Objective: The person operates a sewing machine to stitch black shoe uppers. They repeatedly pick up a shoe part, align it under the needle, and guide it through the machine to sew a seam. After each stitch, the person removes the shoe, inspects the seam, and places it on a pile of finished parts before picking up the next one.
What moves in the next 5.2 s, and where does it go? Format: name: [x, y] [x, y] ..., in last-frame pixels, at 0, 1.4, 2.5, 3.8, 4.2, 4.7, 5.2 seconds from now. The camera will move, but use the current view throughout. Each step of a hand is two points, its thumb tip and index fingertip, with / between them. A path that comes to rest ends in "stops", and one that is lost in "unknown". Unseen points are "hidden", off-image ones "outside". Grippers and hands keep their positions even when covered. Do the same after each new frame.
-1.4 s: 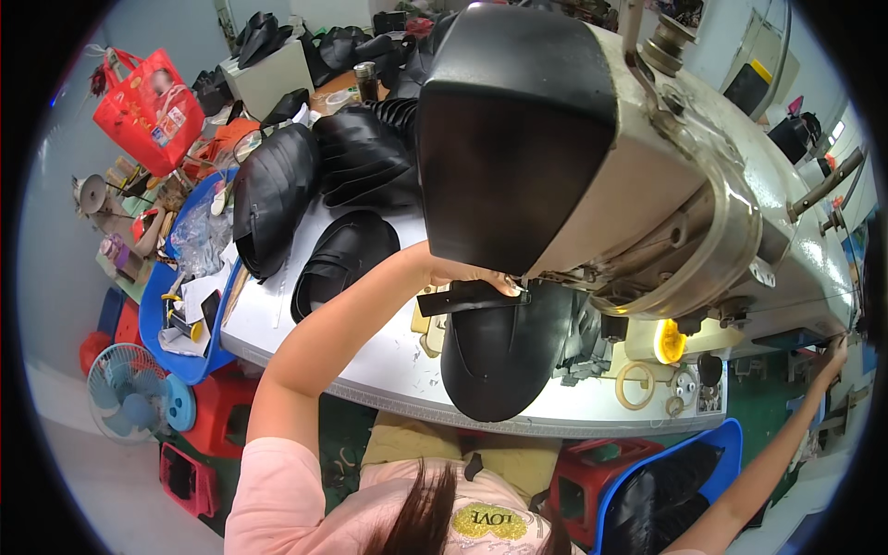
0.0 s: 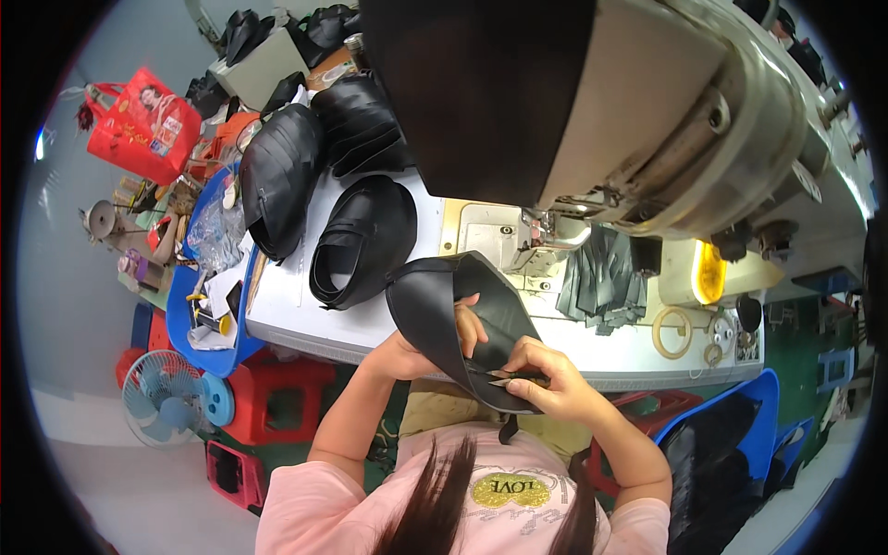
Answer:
black leather shoe upper: [465, 326] [473, 293] [514, 303] [516, 331] [508, 324] [549, 291] [544, 289]
small thread snips: [516, 376] [551, 360] hidden hidden hidden [616, 262] hidden
left hand: [461, 374]/[460, 365] [443, 335]/[479, 330] [483, 352]/[516, 362] [502, 373]/[509, 364] [492, 365]/[502, 351] [519, 260]/[529, 247] [522, 253]/[529, 244]
right hand: [508, 386]/[510, 375] [521, 356]/[526, 363] [534, 354]/[539, 317] [529, 369]/[530, 324] [528, 352]/[525, 309] [573, 270]/[574, 268] [576, 266]/[578, 266]

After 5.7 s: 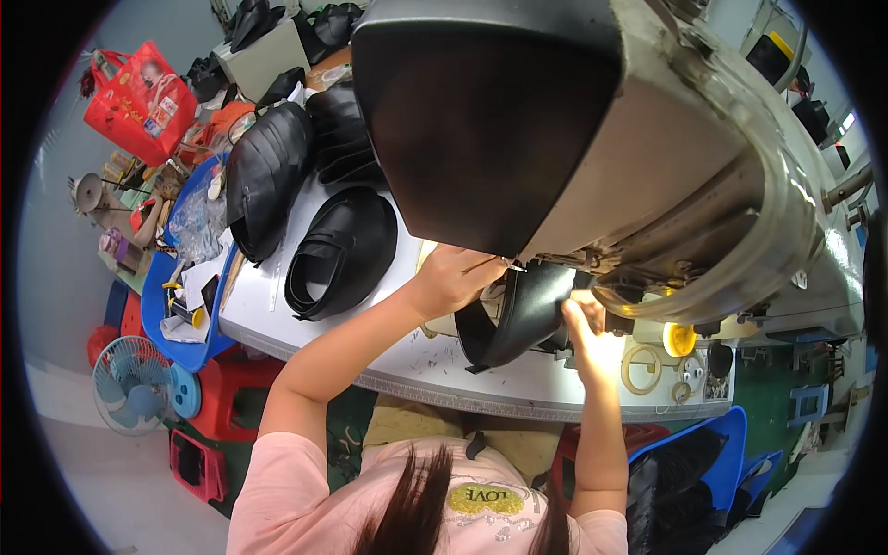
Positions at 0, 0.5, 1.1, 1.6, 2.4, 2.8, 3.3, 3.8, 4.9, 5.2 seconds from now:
black leather shoe upper: [519, 312] [520, 310] [522, 318] [523, 316] [516, 325] [511, 324] [513, 318] [410, 369] [313, 265] [307, 265]
small thread snips: hidden hidden hidden hidden hidden hidden hidden [542, 365] [574, 291] [579, 293]
left hand: [496, 267]/[502, 264] [493, 270]/[499, 266] [492, 271]/[496, 266] [496, 261]/[501, 260] [504, 283]/[511, 275] [497, 281]/[506, 273] [498, 267]/[504, 263] [421, 335]/[427, 318] [310, 251]/[322, 242] [228, 225]/[234, 222]
right hand: [572, 311]/[576, 306] [867, 330]/[866, 328] [841, 337]/[839, 330] [744, 374]/[745, 361] [832, 350]/[841, 344] [847, 344]/[847, 341] [836, 370]/[832, 354] [523, 374]/[547, 343] [570, 296]/[583, 287] [574, 297]/[588, 286]

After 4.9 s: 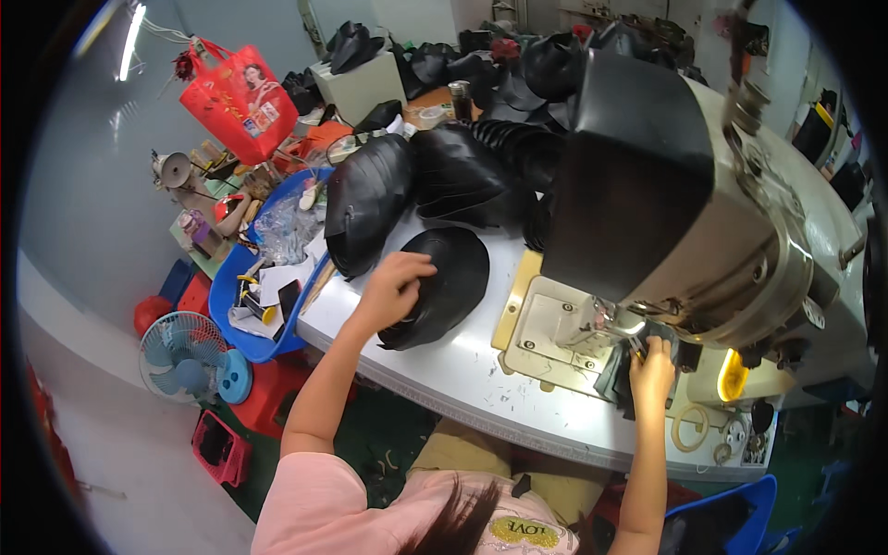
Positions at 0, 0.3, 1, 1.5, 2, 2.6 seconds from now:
black leather shoe upper: [368, 198] [369, 199] [424, 320] [535, 373] [536, 372] [543, 358]
black leather strap: hidden hidden [647, 385] [540, 421] [532, 418] [534, 385]
small thread snips: [640, 347] [643, 350] [608, 391] [566, 432] [577, 441] hidden
left hand: [407, 275]/[420, 269] [319, 235]/[326, 234] [376, 333]/[387, 318] [530, 398]/[543, 395] [542, 405]/[547, 398] [545, 394]/[550, 381]
right hand: [635, 352]/[648, 344] [638, 353]/[652, 343] [650, 384]/[651, 391] [541, 422]/[542, 434] [559, 425]/[570, 421] [562, 392]/[567, 372]

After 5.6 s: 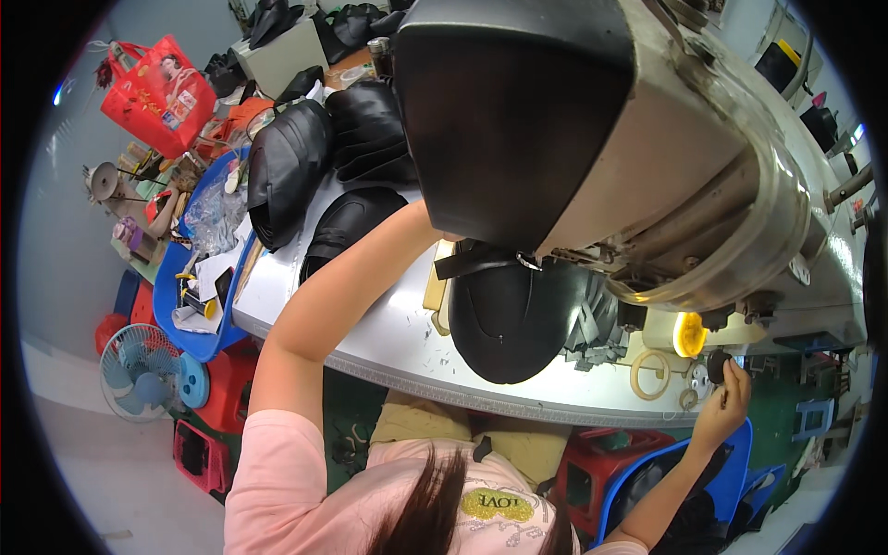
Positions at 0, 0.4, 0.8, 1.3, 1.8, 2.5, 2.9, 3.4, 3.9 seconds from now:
black leather shoe upper: hidden hidden [511, 332] [525, 317] [463, 333] [457, 339] [452, 342] [498, 368] [463, 318]
black leather strap: hidden hidden [483, 273] [483, 260] hidden hidden hidden [460, 386] [460, 370]
small thread snips: [724, 395] hidden hidden hidden [512, 386] [507, 386] [506, 372] [593, 332] [534, 383]
right hand: [725, 386]/[729, 361] [806, 371]/[813, 361] [855, 343]/[853, 346] [813, 384]/[814, 376] [511, 393]/[514, 383] [510, 395]/[511, 381] [504, 387]/[516, 373] [557, 331]/[574, 329] [519, 375]/[513, 378]

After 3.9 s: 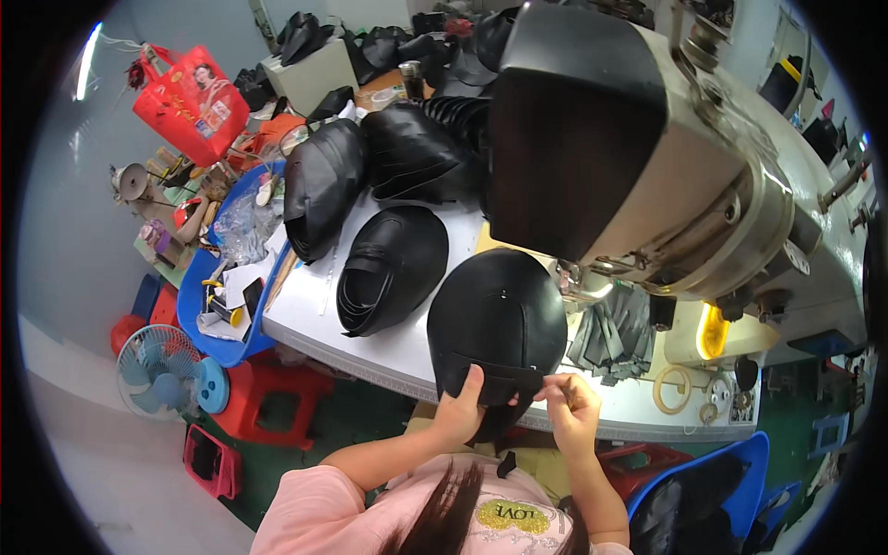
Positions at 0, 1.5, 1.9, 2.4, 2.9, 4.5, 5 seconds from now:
black leather shoe upper: [497, 330] [514, 344] [521, 341] [528, 361] [528, 375] [539, 366] [535, 364]
black leather strap: [493, 380] [501, 384] [507, 386] [521, 397] [528, 409] [526, 400] [530, 401]
small thread snips: [563, 393] [583, 381] [591, 374] [600, 375] [604, 388] stops
left hand: [472, 364]/[505, 372] [504, 383]/[503, 359] [514, 385]/[513, 367] [458, 391]/[464, 375] [470, 394]/[502, 374] [507, 393]/[506, 351] [475, 370]/[498, 348]
right hand: [549, 385]/[543, 388] [535, 394]/[544, 359] [545, 391]/[552, 359] [564, 397]/[566, 351] [573, 407]/[566, 374] [562, 401]/[564, 358] [575, 395]/[574, 355]

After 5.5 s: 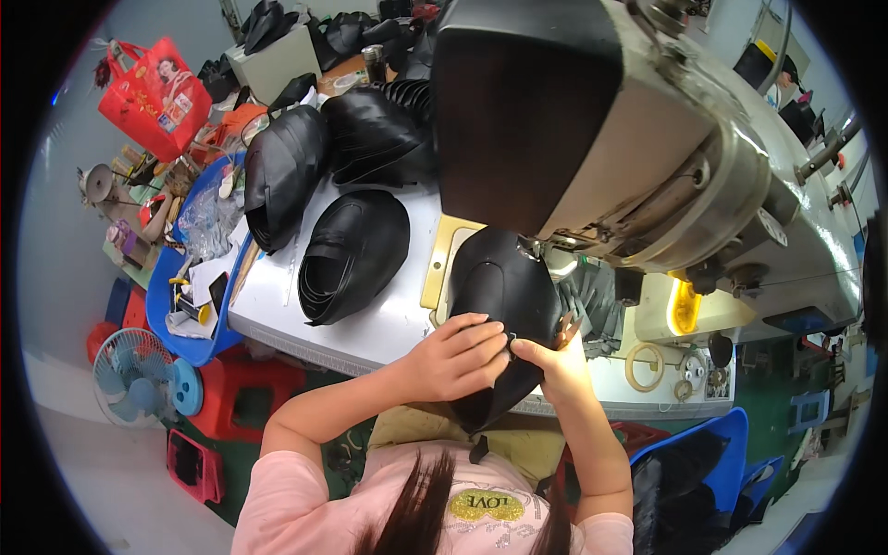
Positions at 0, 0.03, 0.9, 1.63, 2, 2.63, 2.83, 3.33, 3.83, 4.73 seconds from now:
black leather shoe upper: [505, 312] [503, 310] [527, 313] [530, 314] [531, 311] [532, 303] [532, 303] [537, 308] stops
small thread snips: [566, 330] [567, 327] hidden hidden hidden hidden hidden hidden [716, 385] hidden
left hand: [491, 362]/[503, 358] [491, 358]/[503, 352] [509, 278]/[521, 269] [515, 275]/[522, 270] [512, 270]/[517, 265] [506, 255]/[514, 254] [507, 253]/[515, 254] [506, 261]/[514, 258] [509, 252]/[520, 252] [512, 272]/[526, 265]
right hand: [519, 344]/[526, 314] [519, 341]/[526, 312] [562, 293]/[575, 301] [558, 294]/[580, 305] [566, 291]/[578, 299] [861, 317]/[859, 316] [814, 336]/[815, 328] [848, 333]/[849, 330] [722, 373]/[722, 356] [850, 320]/[845, 313]

